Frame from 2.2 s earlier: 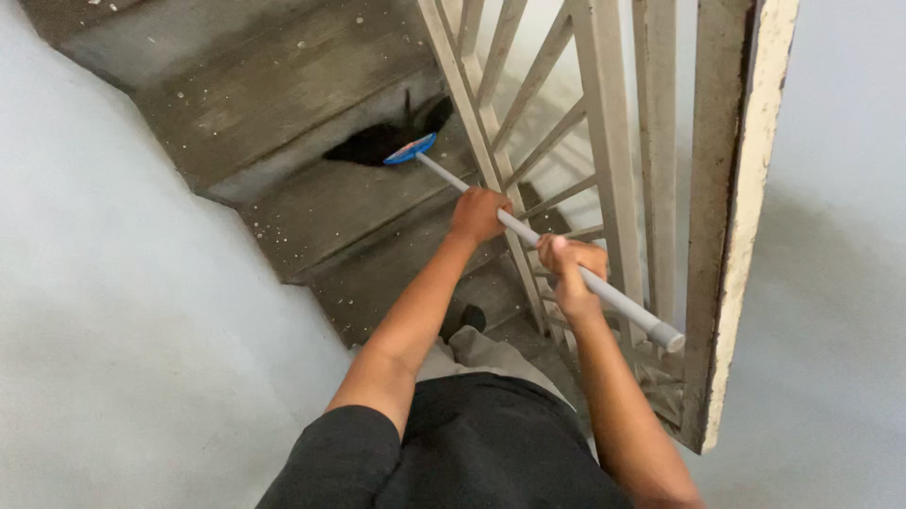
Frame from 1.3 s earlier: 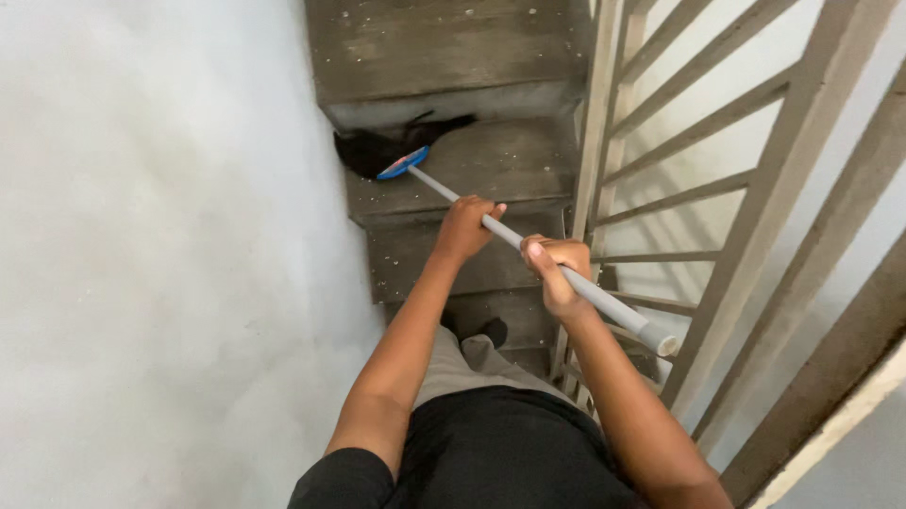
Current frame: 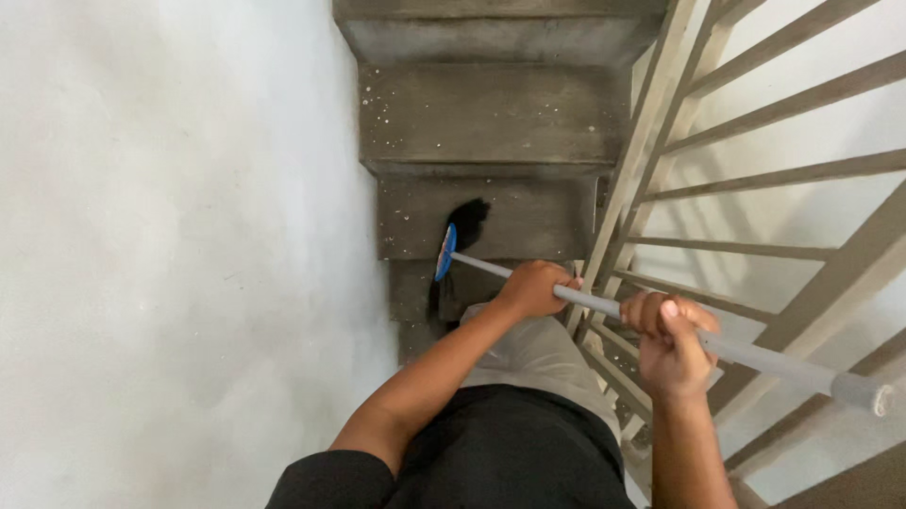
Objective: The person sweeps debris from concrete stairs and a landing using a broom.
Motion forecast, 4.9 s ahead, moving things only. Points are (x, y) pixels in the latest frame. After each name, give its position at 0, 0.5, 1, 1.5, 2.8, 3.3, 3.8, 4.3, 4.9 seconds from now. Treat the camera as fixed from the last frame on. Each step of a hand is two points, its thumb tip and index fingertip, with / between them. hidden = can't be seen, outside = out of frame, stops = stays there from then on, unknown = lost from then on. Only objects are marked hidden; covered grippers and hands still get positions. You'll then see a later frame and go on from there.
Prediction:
broom with gray handle, blue head and black bristles: (493, 269) (468, 330) (534, 368) (556, 325) (459, 322) (448, 338) (414, 341) (413, 324) (417, 377)
left hand: (580, 286)/(563, 299) (538, 348)/(534, 342) (607, 409)/(600, 400) (582, 342)/(584, 335) (528, 301)/(508, 315) (531, 314)/(508, 315) (484, 312)/(478, 315) (488, 303)/(484, 306) (502, 347)/(492, 353)
right hand: (673, 308)/(670, 340) (623, 414)/(622, 434) outside (620, 414)/(613, 433) (588, 356)/(594, 375) (602, 406)/(601, 404) (470, 417)/(503, 426) (471, 405)/(489, 424) (537, 453)/(548, 462)

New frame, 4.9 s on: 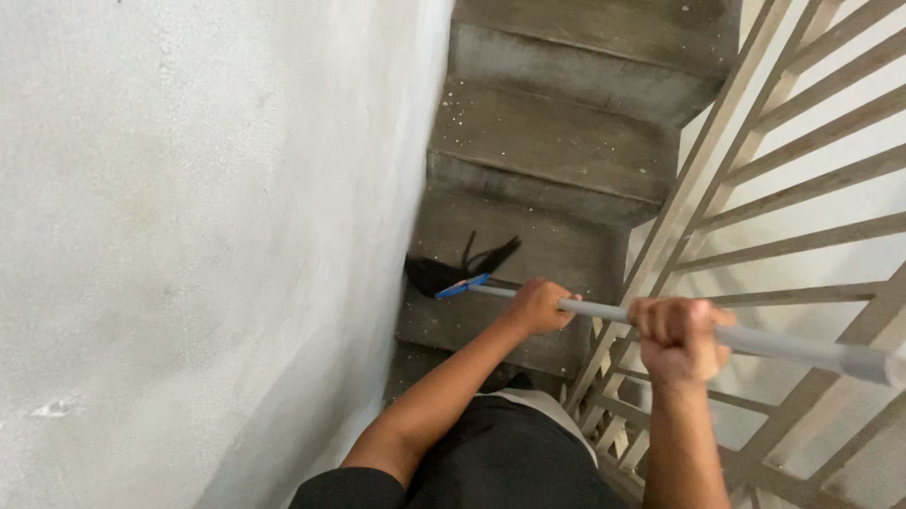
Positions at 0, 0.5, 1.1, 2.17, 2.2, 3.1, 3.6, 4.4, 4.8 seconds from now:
broom with gray handle, blue head and black bristles: (503, 293) (527, 234) (540, 287) (570, 275) (571, 264) (589, 270) (549, 304) (626, 327) (702, 321)
left hand: (580, 300)/(564, 310) (572, 258)/(559, 266) (605, 311)/(585, 321) (634, 327)/(596, 333) (633, 318)/(595, 325) (628, 314)/(619, 316) (612, 333)/(594, 342) (665, 390)/(636, 389) (731, 404)/(693, 395)
right hand: (703, 306)/(691, 348) (626, 278)/(621, 309) (739, 336)/(719, 372) (789, 395)/(748, 429) (778, 393)/(739, 426) (749, 389)/(729, 422) (723, 380)/(724, 415) (778, 444)/(768, 485) outside

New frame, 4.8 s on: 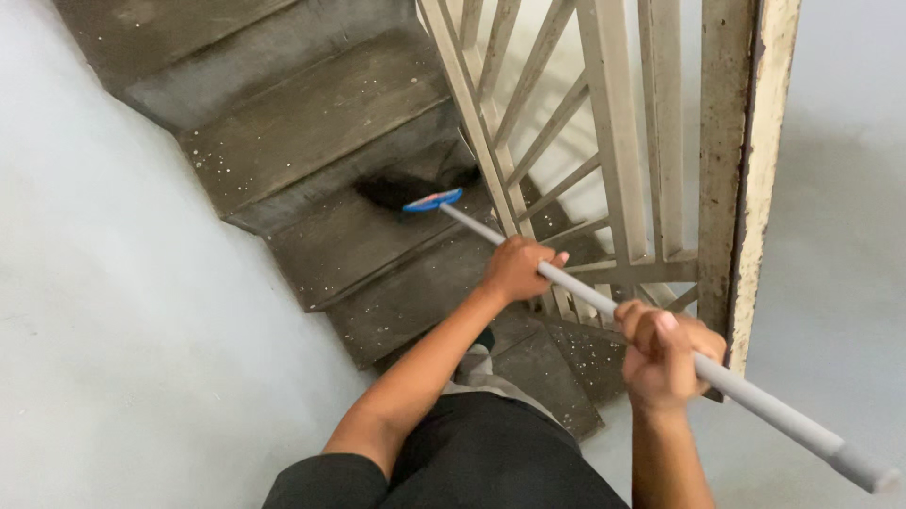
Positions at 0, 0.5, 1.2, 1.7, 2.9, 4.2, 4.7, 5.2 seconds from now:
broom with gray handle, blue head and black bristles: (481, 229) (434, 232) (432, 284) (481, 248) (342, 278) (389, 314) (485, 269) (496, 258)
left hand: (568, 260)/(542, 274) (500, 245)/(489, 257) (522, 279)/(505, 298) (538, 280)/(542, 276) (422, 277)/(401, 289) (467, 285)/(460, 289) (436, 321)/(429, 314) (419, 336)/(417, 331)
right hand: (668, 322)/(665, 364) (507, 292)/(534, 310) (608, 339)/(623, 352) (621, 280)/(624, 322) (418, 328)/(458, 327) (490, 251)/(527, 267) (549, 203)/(566, 221) (516, 229)/(525, 249)

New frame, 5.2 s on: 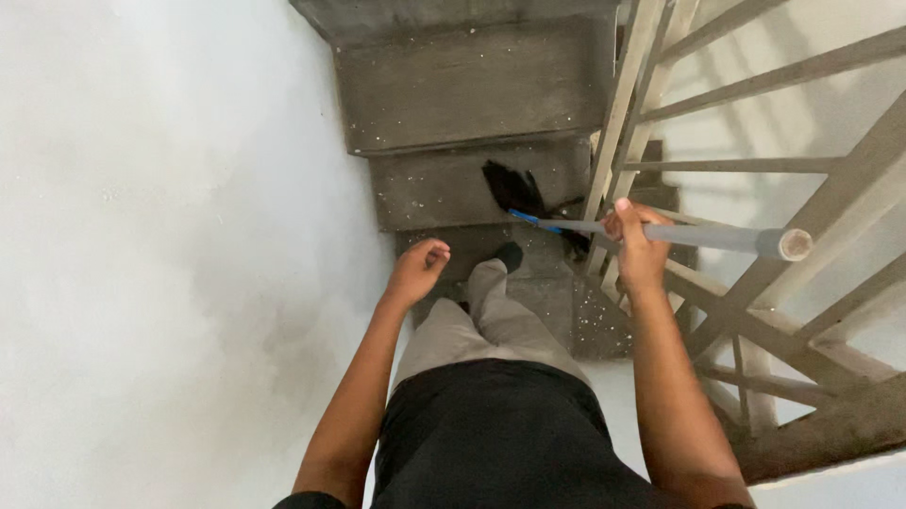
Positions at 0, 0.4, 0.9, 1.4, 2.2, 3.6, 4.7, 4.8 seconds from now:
broom with gray handle, blue head and black bristles: (578, 225) (581, 227) (565, 276) (532, 372) (570, 415) (567, 379) (557, 350) (542, 339)
left hand: (445, 257)/(446, 250) (457, 261)/(457, 256) (474, 271)/(474, 266) (483, 339)/(484, 334) (625, 404)/(600, 397) (637, 379)/(628, 376) (620, 365)/(632, 360) (608, 349)/(611, 348)
right hand: (624, 204)/(619, 233) (615, 205)/(617, 237) (613, 263)/(611, 291) (549, 386)/(549, 405) outside outside (696, 494)/(669, 493) (657, 470)/(645, 474)

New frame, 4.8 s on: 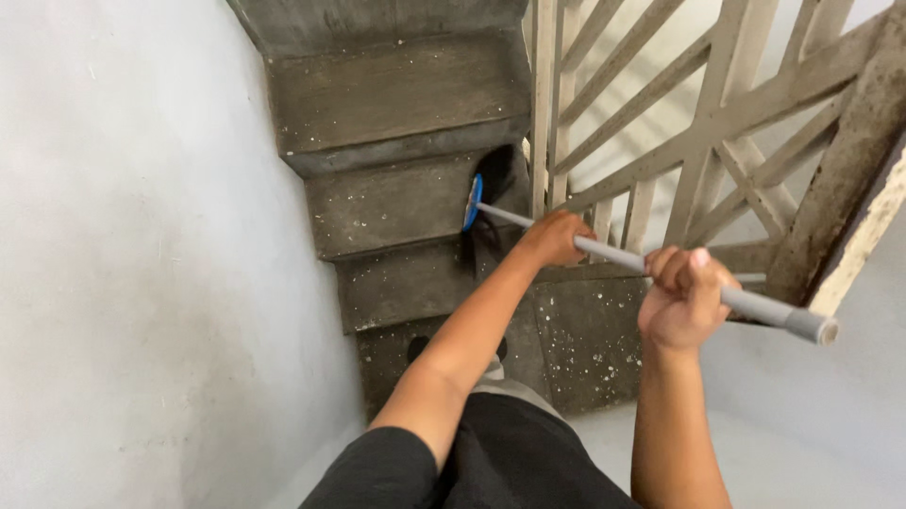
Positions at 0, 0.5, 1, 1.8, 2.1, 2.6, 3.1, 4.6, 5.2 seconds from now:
broom with gray handle, blue head and black bristles: (515, 218) (409, 234) (374, 276) (364, 289) (357, 246) (389, 299) (376, 258) (441, 347) (434, 348)
left hand: (593, 250)/(596, 249) (492, 221)/(485, 233) (484, 243)/(467, 258) (467, 257)/(463, 268) (445, 234)/(438, 242) (489, 272)/(475, 280) (448, 259)/(431, 271) (506, 349)/(481, 359) (512, 360)/(486, 367)
right hand: (705, 258)/(691, 296) (572, 220)/(587, 253) (600, 246)/(618, 275) (529, 296)/(556, 328) (443, 308)/(481, 323) (559, 328)/(593, 331) (461, 335)/(479, 360) outside (571, 469)/(576, 488)

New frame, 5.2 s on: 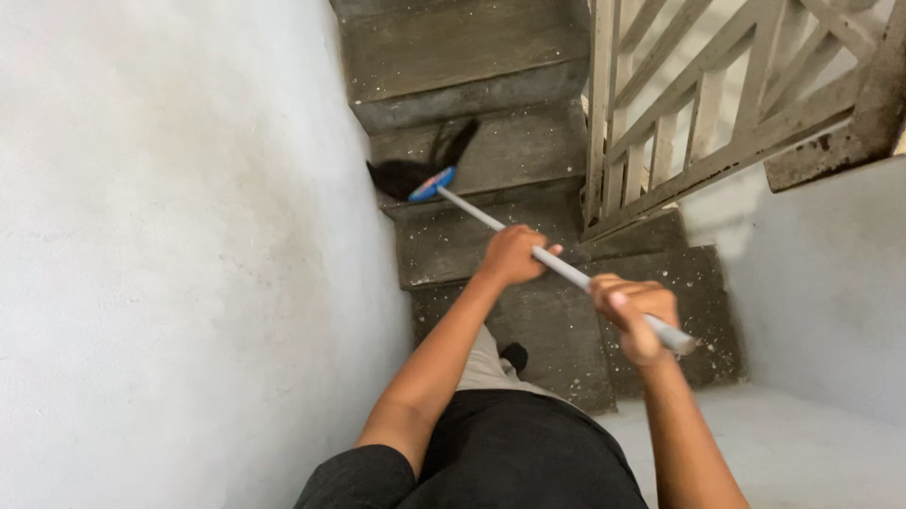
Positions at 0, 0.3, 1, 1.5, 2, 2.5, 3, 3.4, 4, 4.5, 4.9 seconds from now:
broom with gray handle, blue head and black bristles: (484, 218) (474, 213) (484, 234) (482, 203) (581, 218) (591, 202) (583, 166) (492, 193) (480, 191) (460, 218) (519, 264)
left hand: (562, 252)/(535, 261) (556, 240)/(533, 255) (585, 257)/(559, 276) (539, 245)/(524, 253) (654, 278)/(625, 289) (645, 275)/(618, 275) (631, 238)/(605, 241) (556, 243)/(552, 245) (573, 232)/(555, 249) (545, 248)/(529, 265) (605, 304)/(597, 289)
right hand: (620, 298)/(626, 331) (646, 312)/(645, 347) (704, 331)/(704, 362) (585, 305)/(594, 329) (812, 398)/(784, 433) (757, 333)/(727, 372) (712, 311)/(687, 350) (647, 273)/(645, 313) (704, 291)/(689, 339) (614, 282)/(625, 324) (794, 321)/(756, 338)

